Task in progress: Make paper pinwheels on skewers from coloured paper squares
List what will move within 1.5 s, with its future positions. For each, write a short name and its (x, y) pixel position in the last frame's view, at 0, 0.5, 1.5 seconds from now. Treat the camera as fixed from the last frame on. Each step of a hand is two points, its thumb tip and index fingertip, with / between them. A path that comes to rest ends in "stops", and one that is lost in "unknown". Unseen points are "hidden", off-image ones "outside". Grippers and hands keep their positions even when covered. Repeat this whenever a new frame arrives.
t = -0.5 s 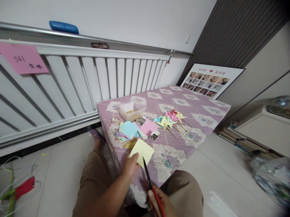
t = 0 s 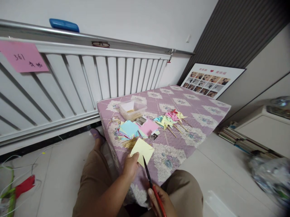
red-handled scissors: (151, 183) (151, 183) (166, 186)
right hand: (147, 188)/(146, 193) (146, 189)/(145, 193) (164, 198)/(159, 184)

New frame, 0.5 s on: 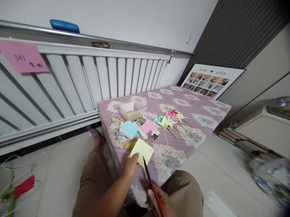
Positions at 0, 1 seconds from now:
red-handled scissors: (151, 183) (166, 187)
right hand: (146, 189)/(145, 194) (164, 198)/(159, 185)

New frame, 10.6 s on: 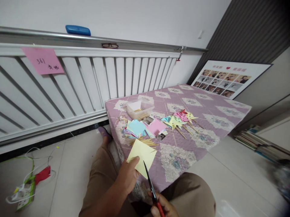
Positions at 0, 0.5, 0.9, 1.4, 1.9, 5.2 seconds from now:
yellow paper square: (142, 158) (142, 158) (140, 162) (151, 185) (160, 172) (141, 156)
red-handled scissors: hidden hidden hidden (173, 183) (183, 180) hidden
left hand: (141, 156)/(143, 153) (140, 156)/(142, 152) (138, 161)/(143, 156) (148, 180)/(152, 184) (157, 184)/(160, 175) (140, 157)/(142, 158)

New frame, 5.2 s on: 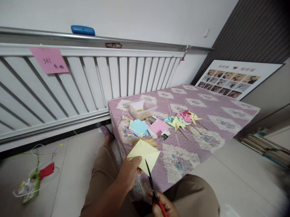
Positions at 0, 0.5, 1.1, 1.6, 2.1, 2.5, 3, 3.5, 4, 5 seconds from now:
yellow paper square: (144, 156) (144, 157) (135, 152) (141, 157) (144, 157) (146, 166) stops
red-handled scissors: hidden hidden (188, 174) (185, 150) (181, 150) stops
left hand: (143, 157)/(145, 157) (143, 158)/(145, 160) (136, 156)/(136, 156) (139, 157)/(141, 161) (140, 158)/(143, 157) (144, 165)/(145, 171) (145, 164)/(147, 161) (149, 168)/(147, 171) (149, 170)/(147, 177) unknown

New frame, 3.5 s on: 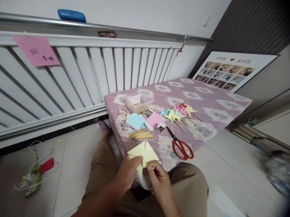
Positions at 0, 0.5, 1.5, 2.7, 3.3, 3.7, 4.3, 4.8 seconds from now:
yellow paper square: (144, 156) (145, 157) (143, 157) (149, 156) (145, 155) (140, 153) stops
right hand: (147, 165)/(147, 171) (149, 164)/(150, 171) (158, 164)/(160, 163) (148, 157)/(147, 153) (145, 157)/(144, 153) (149, 158)/(148, 155) (143, 168)/(140, 161) (144, 165)/(142, 167)

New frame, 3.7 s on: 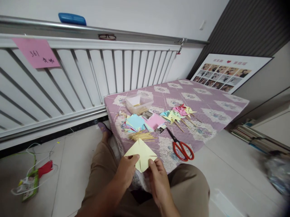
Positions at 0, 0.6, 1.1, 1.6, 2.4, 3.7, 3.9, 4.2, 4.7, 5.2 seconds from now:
yellow paper square: (140, 155) (138, 155) (140, 155) (141, 157) (141, 157) (151, 158) (151, 157) (150, 157) (150, 157) (139, 149)
left hand: (141, 155)/(143, 157) (139, 154)/(141, 154) (140, 156)/(141, 161) (141, 159)/(139, 165) (140, 159)/(141, 166) (139, 157)/(141, 154) (146, 165)/(147, 158) (148, 159)/(149, 157) (148, 158)/(149, 157) (140, 149)/(141, 148)
right hand: (150, 159)/(149, 156) (144, 170)/(141, 163) (145, 166)/(143, 169) (145, 162)/(146, 170) (148, 164)/(149, 167) (149, 159)/(147, 155) (149, 158)/(147, 155) (148, 158)/(146, 154) (148, 158)/(145, 153) (150, 165)/(151, 161)

